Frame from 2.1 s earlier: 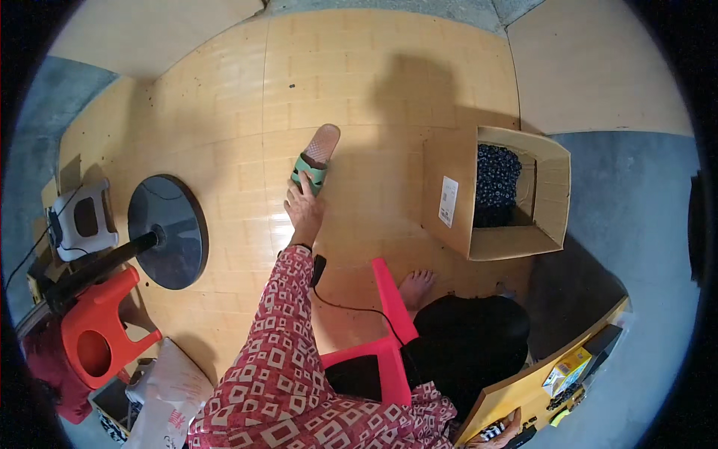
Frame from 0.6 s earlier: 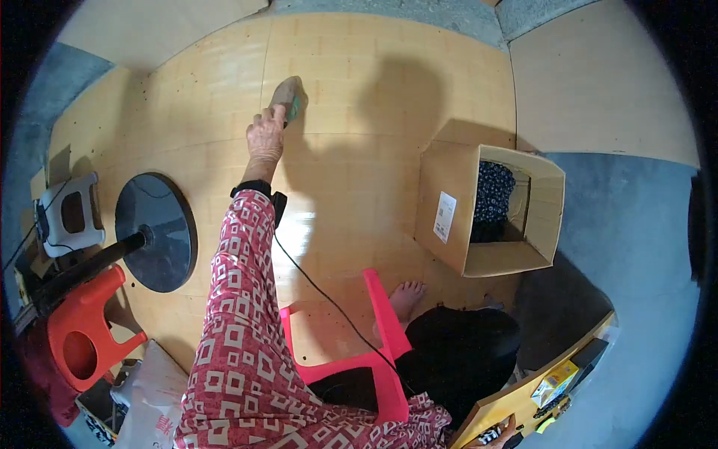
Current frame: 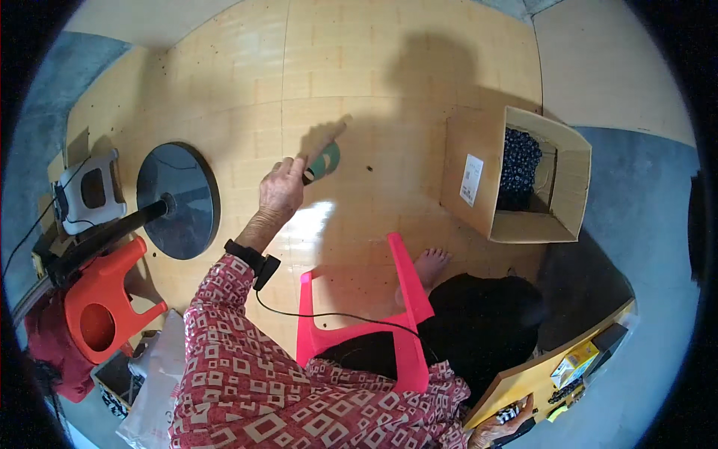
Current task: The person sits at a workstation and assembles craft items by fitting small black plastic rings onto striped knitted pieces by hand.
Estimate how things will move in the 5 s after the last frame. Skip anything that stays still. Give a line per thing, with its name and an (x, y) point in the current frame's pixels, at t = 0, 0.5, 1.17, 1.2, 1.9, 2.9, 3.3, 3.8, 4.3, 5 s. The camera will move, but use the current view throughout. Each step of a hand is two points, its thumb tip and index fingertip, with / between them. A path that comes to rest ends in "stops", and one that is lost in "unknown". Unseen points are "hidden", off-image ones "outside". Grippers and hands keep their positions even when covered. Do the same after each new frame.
slipper with green strap: (323, 153) (281, 155) (281, 155) (281, 155) (281, 155) (281, 155) (269, 141) (291, 173) (426, 182) (501, 306)
small black plastic plunger: (369, 168) (369, 168) (412, 186) (414, 187) (468, 213) hidden hidden hidden hidden (518, 408)
left hand: (298, 176)/(302, 158) (368, 208)/(381, 192) (394, 209)/(399, 202) (398, 208)/(402, 202) (440, 206)/(447, 198) (528, 224)/(538, 211) (277, 166)/(278, 144) (290, 179)/(296, 165) (416, 192)/(425, 179) (543, 325)/(547, 319)
right hand: (425, 250)/(434, 244) (423, 272)/(425, 269) (495, 407)/(517, 397) (499, 408)/(521, 399) (502, 398)/(513, 391) (512, 392)/(521, 384) (510, 396)/(524, 384) (514, 399)/(520, 387) (508, 389)/(521, 383) (505, 383)/(523, 381)

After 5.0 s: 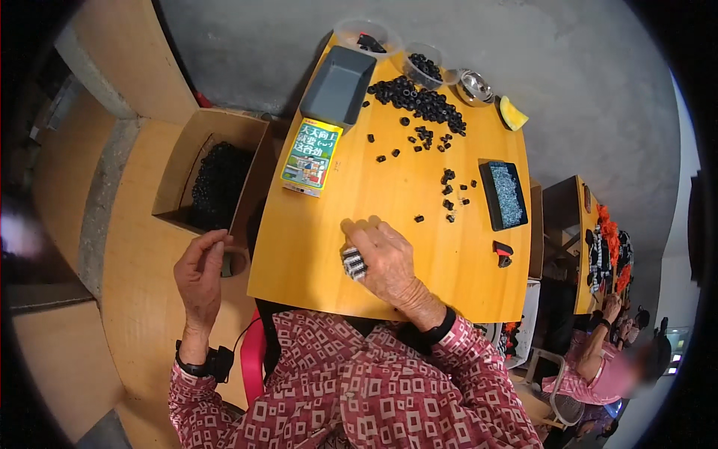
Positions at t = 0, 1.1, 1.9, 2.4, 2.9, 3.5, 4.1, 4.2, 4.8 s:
round black plastic ring: hidden hidden hidden (435, 247) (422, 270) (413, 271) (402, 267) stops
left hand: (218, 246)/(224, 235) (368, 268)/(373, 257) (366, 268)/(371, 260) (418, 250)/(421, 237) (417, 273)/(417, 255) (409, 275)/(411, 263) (398, 270)/(399, 257) stops
right hand: (354, 249)/(352, 226) (491, 150)/(488, 136) (456, 141)/(450, 131) (434, 257)/(444, 227) (424, 282)/(431, 264) (418, 287)/(422, 267) (522, 199)/(524, 186) (524, 204)/(524, 192) (469, 212)/(469, 198)

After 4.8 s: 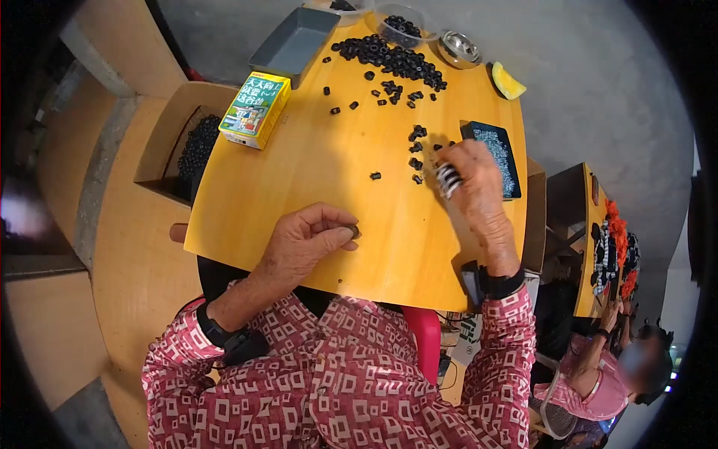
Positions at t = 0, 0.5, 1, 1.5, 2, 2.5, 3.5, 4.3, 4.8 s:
right hand: (444, 175)/(442, 158) (441, 160)/(439, 148) (439, 156)/(441, 143) (447, 153)/(444, 142) (434, 162)/(430, 147) (447, 150)/(447, 148) (447, 162)/(446, 145) (484, 179)/(478, 170) (451, 190)/(444, 172)

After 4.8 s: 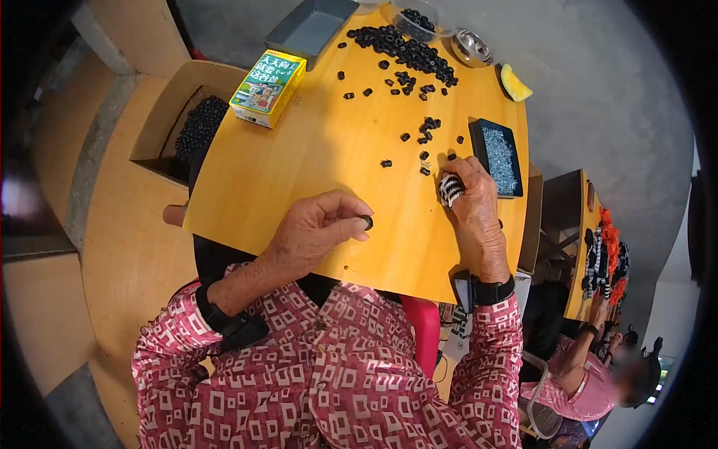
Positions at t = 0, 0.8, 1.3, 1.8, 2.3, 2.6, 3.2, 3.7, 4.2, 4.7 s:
right hand: (455, 185)/(449, 166) (442, 175)/(445, 164) (490, 186)/(506, 170) (458, 206)/(465, 190) (418, 195)/(422, 183) (426, 192)/(432, 185) (479, 193)/(484, 177) (467, 204)/(472, 187) (466, 193)/(472, 182) (500, 212)/(503, 202)

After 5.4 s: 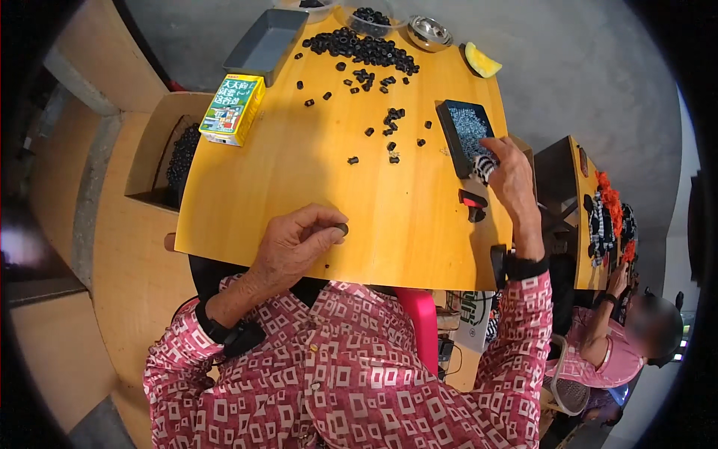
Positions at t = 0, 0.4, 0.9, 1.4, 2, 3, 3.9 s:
right hand: (493, 159)/(486, 142) (482, 152)/(473, 132) (483, 155)/(468, 135) (481, 154)/(466, 131) (476, 141)/(474, 127) (450, 116)/(447, 101) (466, 107)/(457, 92)

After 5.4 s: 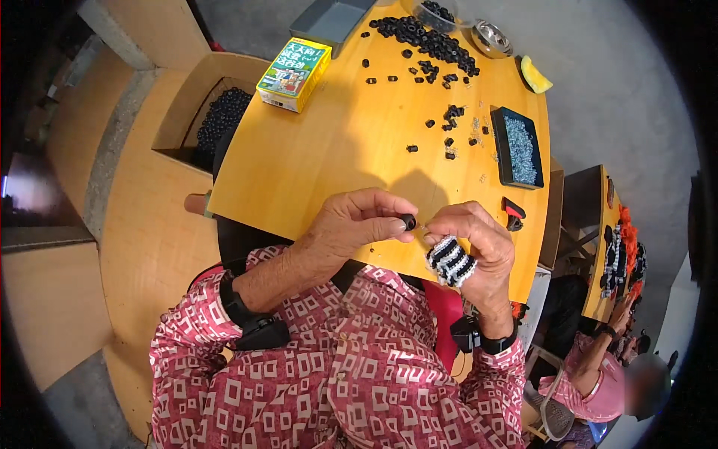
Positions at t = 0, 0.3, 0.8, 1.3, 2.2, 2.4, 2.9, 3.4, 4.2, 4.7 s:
small black plastic plunger: (412, 148) (412, 148) (412, 148) (412, 148) (384, 210) (384, 208) (390, 212) (407, 221) (406, 225) (400, 226)
round black plastic ring: (408, 222) (410, 230) (406, 224) (394, 221) (380, 196) (380, 194) (382, 199) (392, 211) (396, 222) (393, 225)
left hand: (399, 227)/(409, 214) (401, 236)/(409, 219) (397, 227)/(405, 215) (387, 225)/(395, 213) (371, 200)/(376, 187) (376, 207)/(377, 188) (380, 212)/(380, 191) (384, 220)/(392, 205) (391, 229)/(401, 213) (386, 229)/(396, 218)
right hand: (428, 247)/(431, 231) (421, 248)/(423, 233) (412, 245)/(421, 226) (427, 191)/(429, 172) (385, 226)/(390, 207) (384, 225)/(390, 204) (391, 229)/(398, 205) (404, 234)/(414, 216) (405, 237)/(412, 219) (409, 244)/(406, 220)

